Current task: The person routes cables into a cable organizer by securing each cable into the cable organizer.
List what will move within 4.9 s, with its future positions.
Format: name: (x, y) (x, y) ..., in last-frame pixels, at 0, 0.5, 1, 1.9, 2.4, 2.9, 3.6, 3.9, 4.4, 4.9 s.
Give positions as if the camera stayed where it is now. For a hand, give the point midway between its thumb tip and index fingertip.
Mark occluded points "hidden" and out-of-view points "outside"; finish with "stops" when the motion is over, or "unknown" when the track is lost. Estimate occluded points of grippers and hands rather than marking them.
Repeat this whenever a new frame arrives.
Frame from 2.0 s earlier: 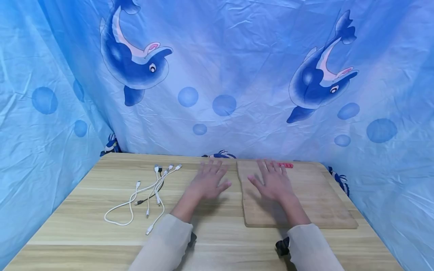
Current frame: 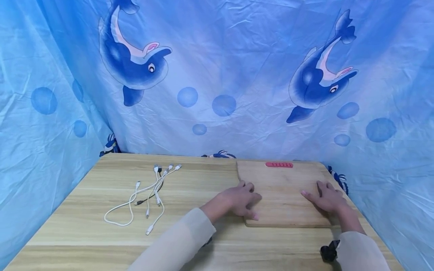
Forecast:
wooden board with red cable organizer: (290, 193) (290, 193) (290, 194) (278, 196) (267, 197) (255, 196) (243, 196) (238, 196) (233, 198) (230, 200)
left hand: (258, 210) (257, 211) (257, 211) (242, 216) (231, 217) (219, 216) (203, 215) (197, 214) (189, 217) (186, 220)
right hand: (312, 188) (311, 188) (311, 188) (299, 190) (291, 193) (281, 197) (269, 199) (265, 202) (262, 206) (260, 209)

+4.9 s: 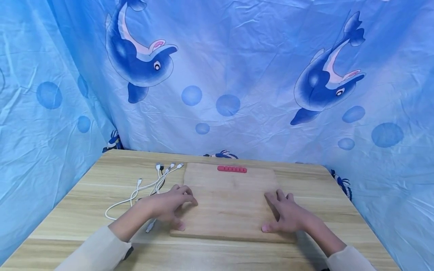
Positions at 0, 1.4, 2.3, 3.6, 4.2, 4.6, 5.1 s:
left hand: (187, 219) (184, 225) (179, 192) (177, 163) (178, 165) (175, 165) (174, 156)

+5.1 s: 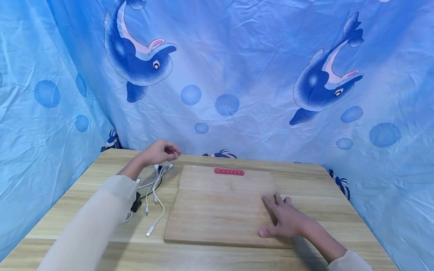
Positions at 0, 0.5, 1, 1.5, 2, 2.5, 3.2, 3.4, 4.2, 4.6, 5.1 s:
wavy white USB cable: (155, 192) (159, 189) (170, 187) (179, 185) (189, 179) (200, 179) (223, 186) (234, 189) (245, 194) stops
left hand: (173, 156) (179, 150) (192, 147) (206, 145) (214, 143) (219, 140) (220, 140) (223, 142) (238, 153) (238, 159) (238, 162)
right hand: (259, 215) (259, 215) (251, 206) (228, 190) (209, 178) (207, 169) (220, 173) (227, 175) (241, 185) (241, 188) (241, 191)

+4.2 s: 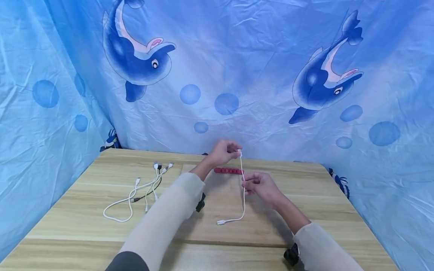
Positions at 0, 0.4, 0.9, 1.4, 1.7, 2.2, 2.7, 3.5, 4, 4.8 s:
left hand: (238, 153) (237, 158) (238, 162) (238, 164) (238, 164) (237, 164) (238, 164) (219, 152) (198, 153) (163, 161)

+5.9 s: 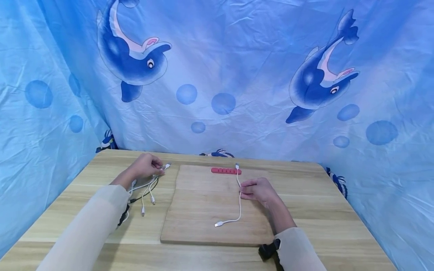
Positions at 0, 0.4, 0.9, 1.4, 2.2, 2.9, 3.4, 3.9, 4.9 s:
wavy white USB cable: (240, 198) (241, 198) (241, 199) (242, 200) (242, 200) (240, 200) (238, 208) stops
short white USB cable: (146, 190) (147, 190) (147, 188) (148, 187) (145, 185) (146, 180) (151, 175) (159, 168) (189, 165)
left hand: (158, 171) (158, 172) (159, 171) (161, 167) (160, 161) (159, 156) (161, 149) (170, 145) (198, 141)
right hand: (237, 190) (237, 189) (237, 189) (237, 190) (237, 189) (237, 189) (236, 186) (223, 183) (198, 177)

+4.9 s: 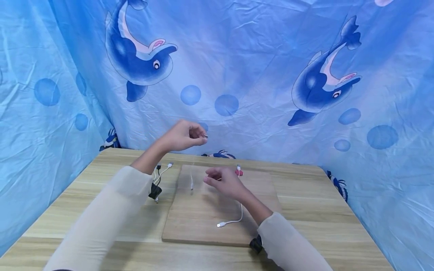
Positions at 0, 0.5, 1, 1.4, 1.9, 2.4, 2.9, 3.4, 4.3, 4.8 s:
short white USB cable: (193, 165) (204, 165) (207, 172) (214, 176) (225, 180) (233, 184) (238, 186) stops
left hand: (202, 141) (208, 142) (208, 143) (213, 148) (224, 154) (230, 159) (234, 163) (234, 166) stops
right hand: (200, 177) (198, 168) (201, 173) (207, 179) (220, 184) (229, 187) (234, 190) stops

